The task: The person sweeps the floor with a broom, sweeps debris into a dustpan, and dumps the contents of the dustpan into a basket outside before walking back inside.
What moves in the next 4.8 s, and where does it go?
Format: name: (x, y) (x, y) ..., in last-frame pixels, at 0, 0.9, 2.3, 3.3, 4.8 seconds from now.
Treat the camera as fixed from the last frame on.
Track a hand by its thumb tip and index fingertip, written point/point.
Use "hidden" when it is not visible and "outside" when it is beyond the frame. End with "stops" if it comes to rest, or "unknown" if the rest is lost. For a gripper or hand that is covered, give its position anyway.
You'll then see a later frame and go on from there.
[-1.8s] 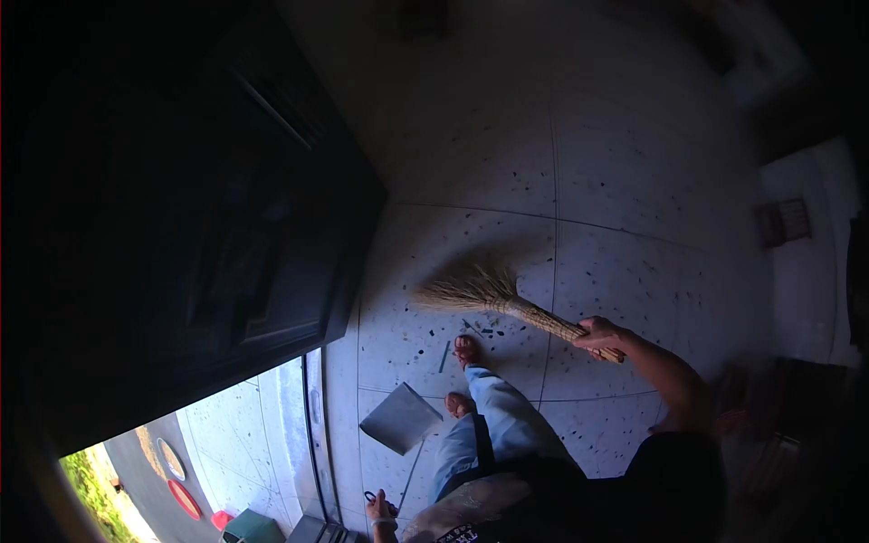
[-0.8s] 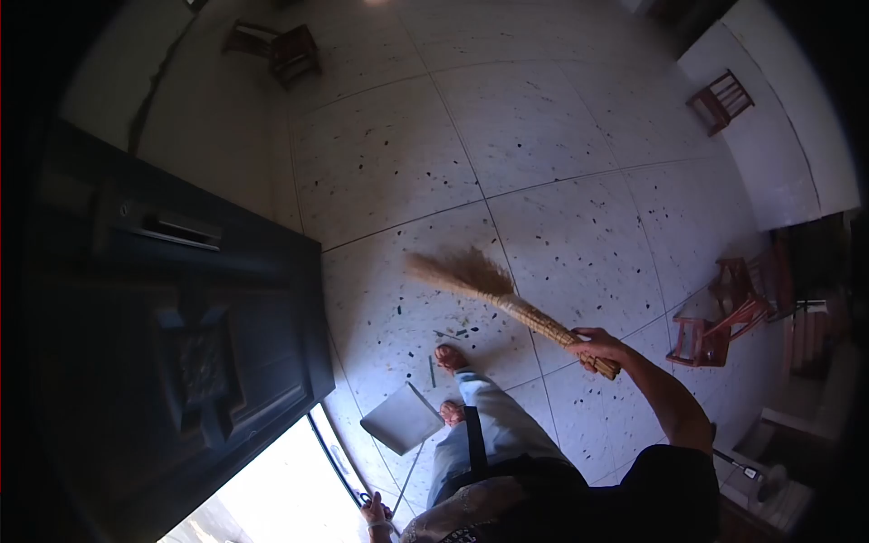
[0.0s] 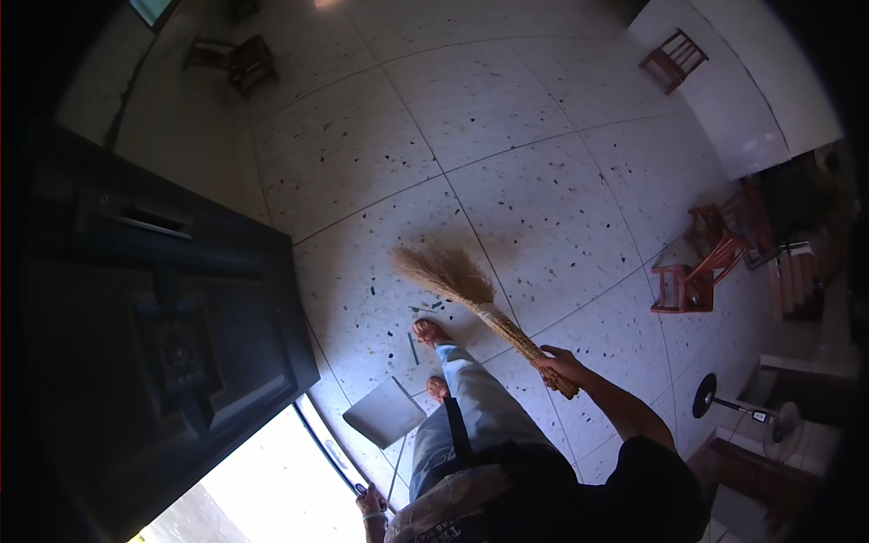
straw hand broom: (481, 307) (520, 360) (563, 368) (471, 334) (387, 287)
long-handled metal dustpan: (384, 413) (400, 454) (425, 470) (404, 438) (391, 392)
left hand: (371, 483)/(372, 495) (386, 509)/(385, 518) (409, 524)/(408, 532) (384, 496)/(401, 495) (392, 398)/(399, 412)
right hand: (541, 360)/(539, 357) (558, 412)/(554, 422) (548, 395)/(547, 408) (508, 369)/(510, 384) (452, 295)/(453, 293)

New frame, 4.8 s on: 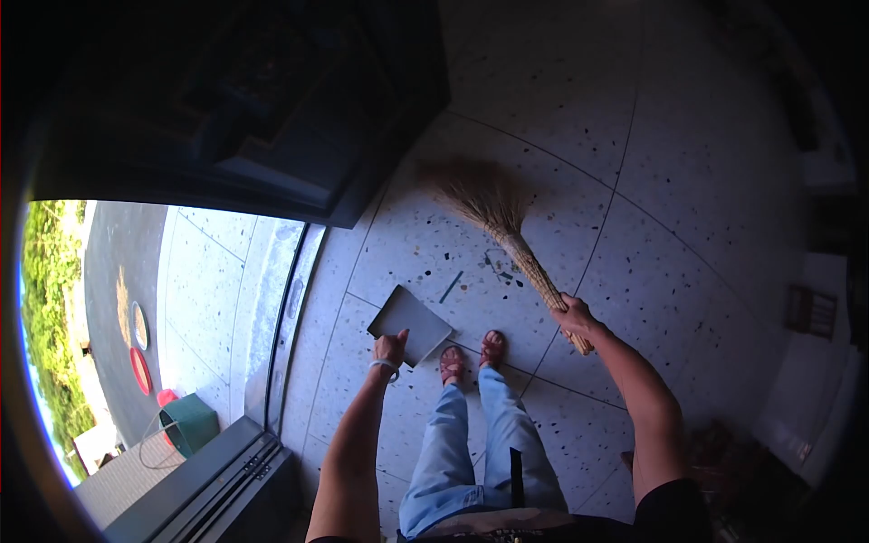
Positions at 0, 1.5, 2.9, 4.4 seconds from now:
straw hand broom: (509, 238) (558, 362) (493, 425) (438, 435)
long-handled metal dustpan: (410, 324) (419, 340) (414, 353) (377, 362)
left hand: (406, 331)/(396, 346) (418, 332)/(408, 344) (405, 340)/(396, 354) (375, 373)/(368, 381)
right hand: (554, 310)/(555, 307) (547, 443)/(548, 440) (515, 517)/(523, 503) (485, 516)/(485, 507)

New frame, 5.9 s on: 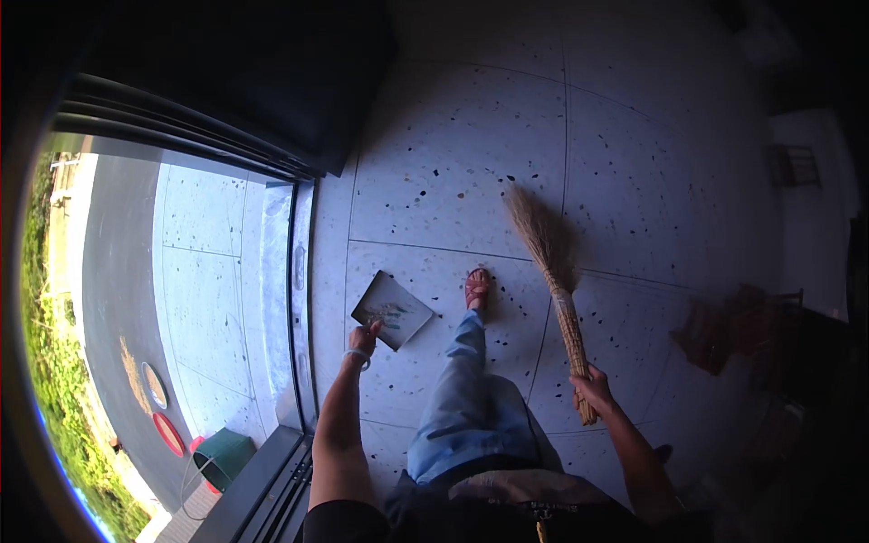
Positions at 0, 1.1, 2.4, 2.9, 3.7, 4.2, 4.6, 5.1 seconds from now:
straw hand broom: (559, 289) (489, 394) (377, 415) (325, 364) (322, 414) (315, 410) (334, 432) (383, 463)
long-handled metal dustpan: (392, 310) (363, 358) (325, 402) (311, 427) (296, 423) (300, 424) (301, 430) (314, 440)
left hand: (381, 322)/(373, 336) (354, 372)/(350, 374) (313, 417)/(322, 423) (294, 446)/(304, 451) (273, 435)/(284, 441) (280, 437)/(289, 442) (288, 437)/(296, 442) (301, 475)/(312, 482)
right hand: (573, 380)/(576, 375) (490, 470)/(492, 468) (439, 471)/(442, 450) (383, 426)/(386, 410) (367, 470)/(370, 457) (366, 474)/(372, 451) (385, 483)/(387, 466) (456, 520)/(458, 502)

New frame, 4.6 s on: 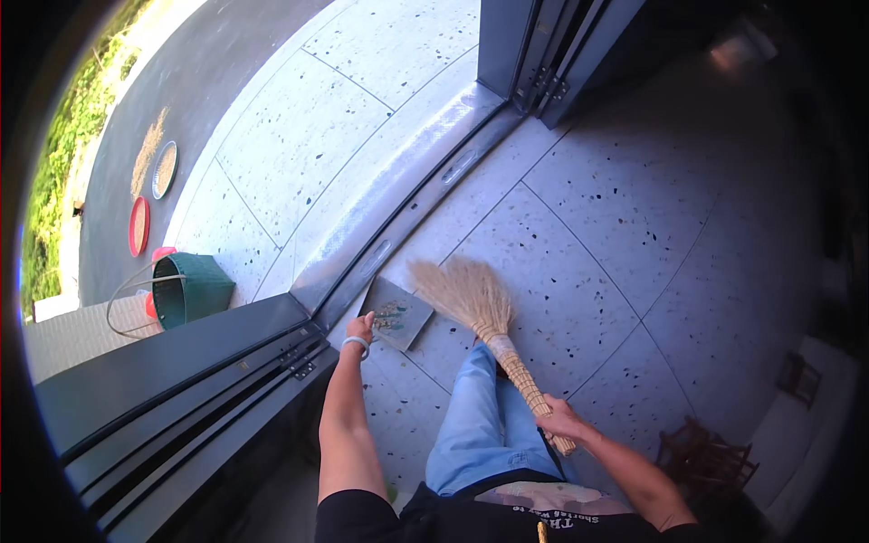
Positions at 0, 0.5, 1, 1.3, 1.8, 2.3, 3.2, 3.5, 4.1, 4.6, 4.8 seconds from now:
straw hand broom: (494, 337) (548, 396) (607, 404) (601, 397) (591, 363) (526, 206) (333, 68) (281, 68) (172, 115) (152, 161) (146, 171)
long-handled metal dustpan: (395, 314) (414, 320) (457, 307) (459, 295) (386, 310) (359, 304) (316, 270) (273, 241) (235, 225) stops
left hand: (374, 311)/(369, 323) (369, 368)/(362, 382) (410, 362)/(407, 377) (401, 367)/(400, 387) (357, 340)/(363, 350) (313, 348)/(319, 356) (264, 295)/(269, 298) (223, 263)/(226, 264) (200, 228)/(205, 224) (196, 221)/(203, 209) (200, 232)/(209, 219)
right hand: (539, 420)/(539, 403) (590, 482)/(590, 465) (604, 447)/(603, 448) (599, 438)/(598, 442) (600, 393)/(602, 397) (568, 269)/(576, 270) (365, 41)/(366, 47) (295, 41)/(300, 42) (189, 75)/(191, 73) (156, 124)/(158, 121) (145, 137)/(147, 133)

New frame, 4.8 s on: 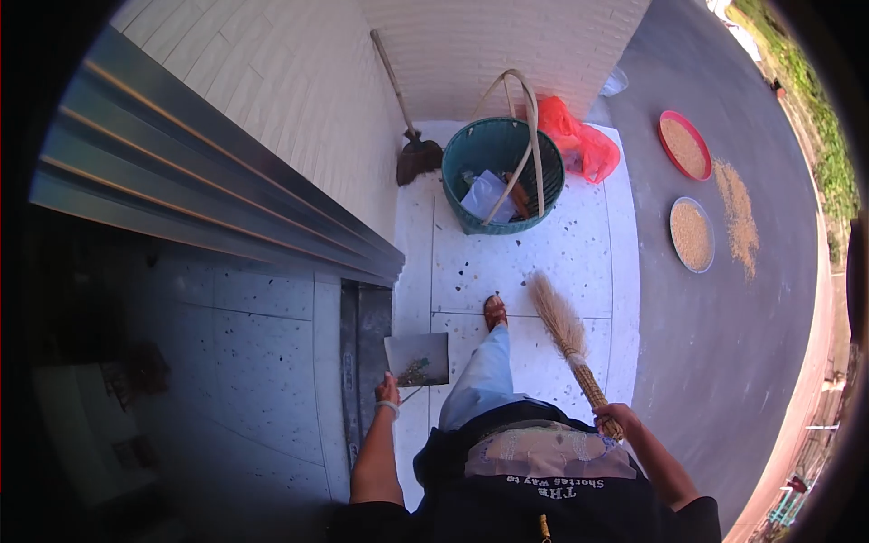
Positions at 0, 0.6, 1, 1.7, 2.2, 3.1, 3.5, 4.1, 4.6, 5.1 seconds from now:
straw hand broom: (574, 358) (611, 278) (622, 217) (625, 155) (581, 126) (540, 162) (523, 141) (550, 144) (606, 147) (607, 160)
long-handled metal dustpan: (417, 360) (438, 337) (434, 331) stops
green plastic basket with handles: (501, 174) (501, 174) (501, 174) (510, 199) (535, 298) (544, 327) (538, 309) (521, 273) (487, 193) (477, 149)
left hand: (388, 369)/(398, 380) (422, 353)/(430, 364) (493, 161)/(488, 170) (554, 126)/(565, 143) (597, 245)/(617, 253) (610, 335)/(630, 326) (599, 303)/(619, 300) (554, 193)/(578, 205) (520, 67)/(535, 86) (498, 47)/(505, 64)
right hand: (596, 412)/(598, 415) (648, 317)/(650, 322) (644, 230)/(644, 237) (643, 167)/(645, 172) (616, 145)/(619, 147) (580, 177)/(586, 176) (558, 157)/(567, 158) (606, 145)/(611, 148) (657, 170)/(661, 175) (654, 182)/(659, 188)

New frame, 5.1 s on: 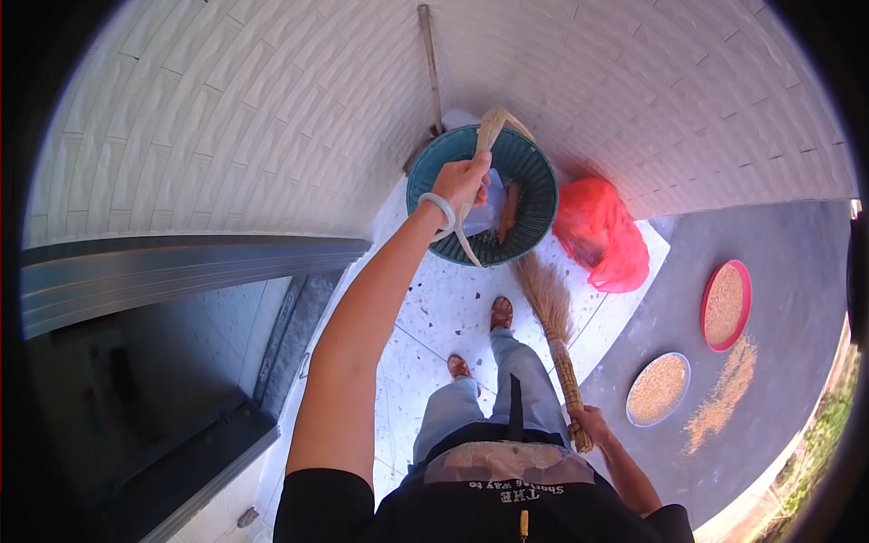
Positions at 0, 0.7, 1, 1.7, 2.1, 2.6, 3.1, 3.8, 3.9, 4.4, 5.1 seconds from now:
straw hand broom: (558, 345) (431, 382) (372, 379) (380, 380) (389, 388) (339, 411) (364, 399) (330, 373) (337, 387) (386, 432) (531, 484)
long-handled metal dustpan: (349, 335) (349, 335) (343, 341) (349, 346) (349, 345) (343, 347) (350, 373) (353, 388) (355, 389) (355, 387) (432, 376)
left hand: (488, 155)/(488, 184) (313, 381)/(300, 372) (315, 376)/(306, 373) (320, 374)/(323, 374) (332, 370)/(335, 372) (322, 376)/(327, 377) (322, 396)/(327, 402) (317, 414)/(327, 420) (319, 414)/(330, 420) (329, 418)/(336, 427) (423, 450)/(418, 456)
right hand: (572, 412)/(573, 418) (444, 440)/(448, 446) (407, 445)/(408, 448) (418, 444)/(425, 445) (407, 445)/(410, 450) (379, 477)/(385, 479) (391, 452)/(403, 451) (362, 422)/(371, 417) (371, 436)/(379, 430) (422, 504)/(438, 493) (509, 521)/(511, 520)

